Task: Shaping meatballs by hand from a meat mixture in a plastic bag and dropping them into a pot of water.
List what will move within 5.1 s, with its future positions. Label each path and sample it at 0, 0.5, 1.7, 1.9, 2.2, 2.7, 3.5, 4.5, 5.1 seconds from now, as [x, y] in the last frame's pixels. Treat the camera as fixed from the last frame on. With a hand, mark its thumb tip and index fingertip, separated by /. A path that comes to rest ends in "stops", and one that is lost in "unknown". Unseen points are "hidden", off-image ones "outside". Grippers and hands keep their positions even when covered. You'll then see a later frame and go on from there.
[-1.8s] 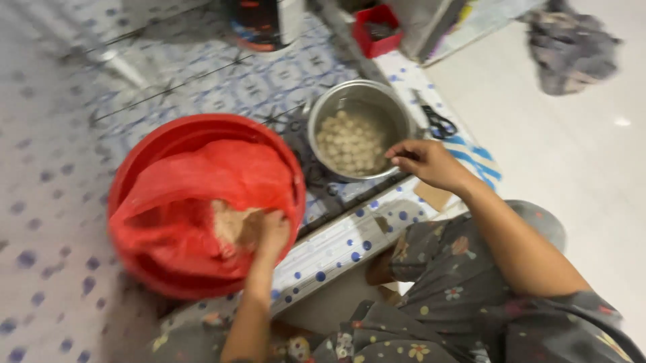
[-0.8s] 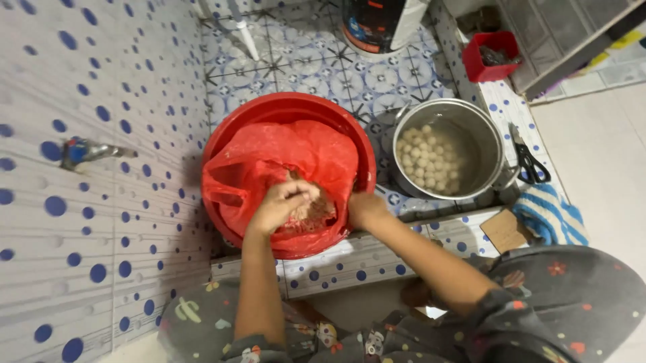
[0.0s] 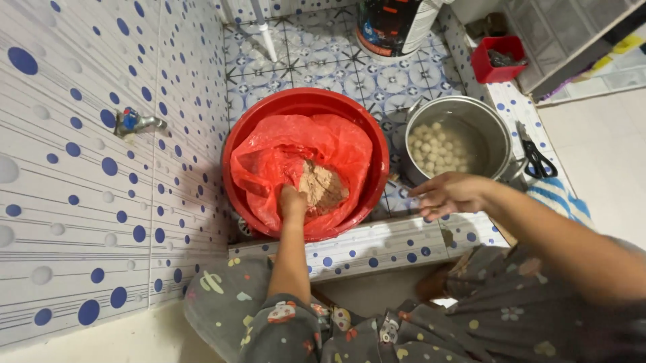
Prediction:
red plastic bag: [301, 173] [304, 170] [322, 197] [322, 197] [322, 197] [305, 185] [291, 169] [305, 169] [306, 167]
gold spoon: hidden [423, 159] [555, 223] [562, 247] [546, 252] [410, 229] [326, 161] [364, 152] [346, 174]
left hand: [301, 195]/[295, 192] [274, 195]/[278, 196] [311, 178]/[308, 176] [302, 189]/[298, 188] [308, 206]/[303, 201] [310, 194]/[313, 190] [327, 196]/[324, 194] [353, 205]/[350, 199] [376, 210]/[375, 207]
right hand: [423, 200]/[414, 192] [460, 188]/[445, 180] [515, 263]/[511, 276] [529, 295]/[522, 306] [558, 293]/[547, 300] [452, 235]/[440, 235] [359, 168]/[343, 161] [387, 162]/[388, 169] [370, 180]/[369, 183]

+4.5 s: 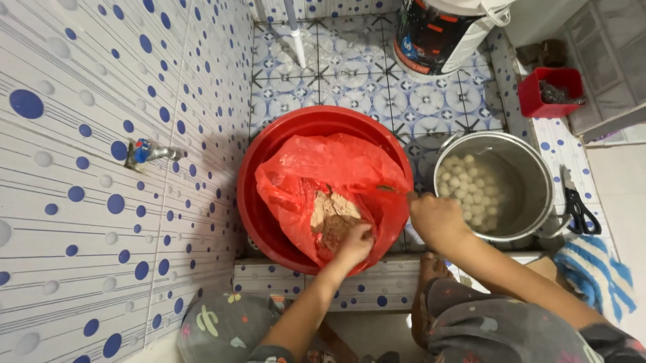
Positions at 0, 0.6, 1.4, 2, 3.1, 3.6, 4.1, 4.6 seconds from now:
gold spoon: [398, 192] [375, 210] [391, 204] [396, 199] [474, 142] [477, 189] [496, 178] [442, 162]
lump of beige meat mixture: [334, 215] [334, 215] [334, 215] [342, 211] [351, 193] [352, 190] [355, 195] [344, 195]
left hand: [375, 237]/[373, 230] [400, 248]/[398, 243] [340, 188]/[332, 191] [342, 185]/[335, 188] [357, 210]/[351, 186] [367, 213]/[367, 201] [359, 189]/[355, 186] [327, 170]/[324, 148]
right hand: [423, 207]/[422, 213] [401, 222]/[399, 223] [425, 217]/[411, 216] [435, 214]/[414, 207] [490, 182]/[484, 171] [494, 203]/[492, 202] [518, 198]/[511, 195] [470, 188]/[459, 182]

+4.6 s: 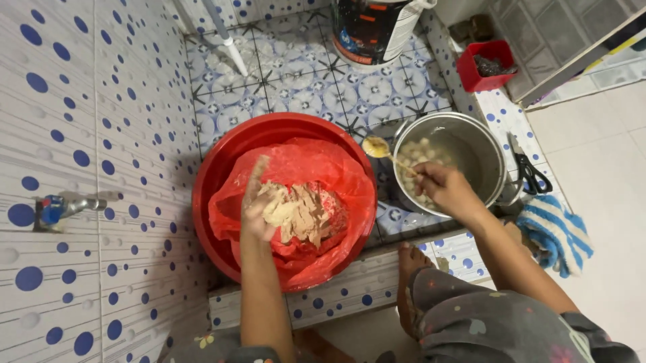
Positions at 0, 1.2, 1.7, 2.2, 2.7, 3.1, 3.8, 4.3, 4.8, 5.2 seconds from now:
gold spoon: [393, 159] [366, 179] [364, 184] [377, 159] [362, 171] [367, 175] [369, 176] [363, 178] [323, 180] [335, 202]
small beige meatball: hidden hidden hidden hidden hidden hidden hidden hidden [304, 193] [317, 199]
left hand: [275, 190]/[269, 166] [305, 192]/[301, 198] [316, 193]/[307, 199] [316, 195]/[309, 196] [318, 191]/[310, 190] [316, 189]/[315, 186] [326, 184]/[318, 179] [320, 184]/[320, 190] [334, 195]/[319, 189] [320, 207]/[314, 198]
right hand: [423, 182]/[412, 177] [395, 200]/[383, 198] [393, 203]/[382, 204] [398, 187]/[387, 182] [389, 195]/[378, 192] [392, 197]/[381, 194] [395, 200]/[384, 197] [392, 199]/[381, 195] [368, 198]/[348, 185] [368, 215]/[355, 212]

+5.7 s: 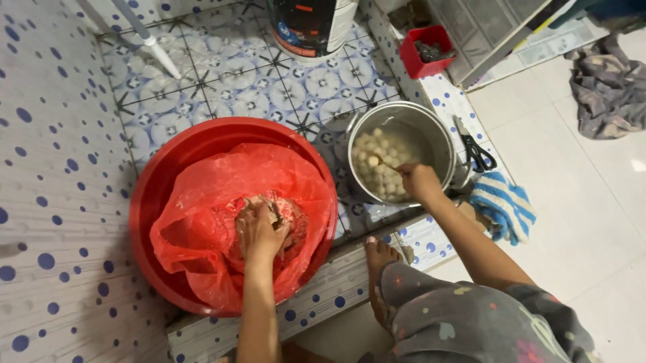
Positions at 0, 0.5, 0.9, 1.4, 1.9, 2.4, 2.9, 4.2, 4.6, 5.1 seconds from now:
gold spoon: [387, 165] [386, 171] [392, 163] [385, 158] [377, 152] [350, 156] [336, 166] [318, 178] [271, 205] [286, 220]
lump of beige meat mixture: [258, 220] [269, 220] [263, 222] [263, 228] [242, 232] [251, 237] [250, 237] [252, 236] [245, 241] [245, 232]
small beige meatball: hidden hidden hidden hidden hidden hidden hidden hidden [253, 215] [267, 215]
left hand: [288, 227]/[262, 205] [281, 228]/[276, 219] [235, 207]/[244, 213] [265, 210]/[249, 213] [252, 210]/[243, 206] [246, 212]/[247, 208] [247, 212]/[250, 216] [266, 210]/[260, 207] [278, 215]/[267, 212] [274, 213]/[268, 208]
right hand: [405, 177]/[398, 170] [406, 182]/[398, 177] [412, 174]/[409, 175] [433, 160]/[431, 162] [396, 168]/[393, 162] [373, 175]/[367, 168] [361, 185]/[353, 177] [346, 197]/[340, 189] [318, 218]/[296, 212] [321, 226]/[309, 221]

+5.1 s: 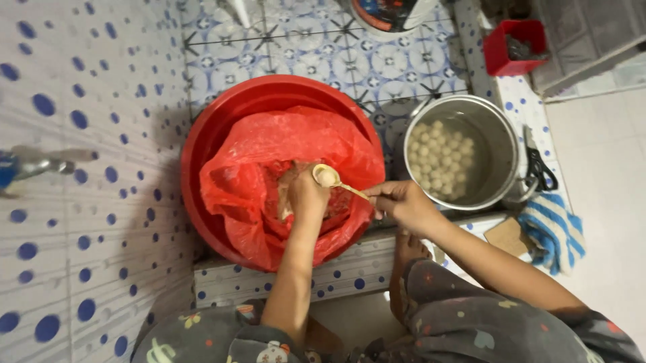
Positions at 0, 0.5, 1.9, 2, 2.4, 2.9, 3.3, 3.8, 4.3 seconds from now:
gold spoon: [343, 186] [455, 160] [395, 146] [394, 146] [393, 147] [385, 158] [385, 157] [384, 157] [382, 139]
lump of beige meat mixture: [293, 190] [308, 183] [311, 192] [315, 192] [316, 196] [318, 196] [313, 196] stops
small beige meatball: [326, 176] [442, 152] hidden hidden hidden hidden hidden hidden hidden
left hand: [325, 178]/[320, 172] [332, 210]/[321, 179] [299, 160]/[306, 169] [308, 163]/[308, 167] [323, 174]/[311, 179] [323, 176]/[314, 180] [329, 174]/[319, 162] [323, 170]/[318, 169] [323, 169]/[320, 171]
right hand: [378, 200]/[366, 193] [469, 174]/[466, 165] [419, 174]/[413, 161] [418, 174]/[413, 161] [416, 174]/[411, 162] [410, 184]/[404, 169] [411, 184]/[405, 169] [411, 183]/[404, 168] [414, 172]/[407, 157]

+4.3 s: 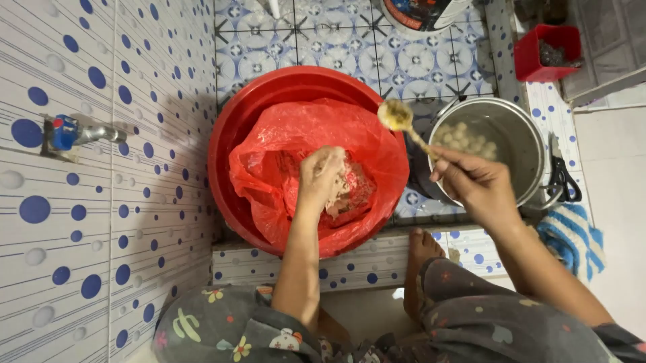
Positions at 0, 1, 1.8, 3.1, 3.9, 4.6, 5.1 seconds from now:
gold spoon: [412, 132] [378, 173] [478, 155] [477, 134] [444, 138] [438, 141] [402, 148]
lump of beige meat mixture: [336, 186] [314, 179] [329, 176] [336, 179] [336, 182] [335, 189] [336, 191]
left hand: [349, 159]/[345, 161] [351, 178]/[344, 165] [336, 197]/[330, 182] [326, 150]/[332, 161] [354, 163]/[344, 156] [350, 167]/[343, 165] [360, 172]/[347, 157]
right hand: [442, 167]/[435, 151] [414, 190]/[403, 182] [494, 176]/[488, 169] [488, 161]/[486, 152] [462, 167]/[460, 155] [457, 170]/[454, 158] [428, 175]/[418, 161]

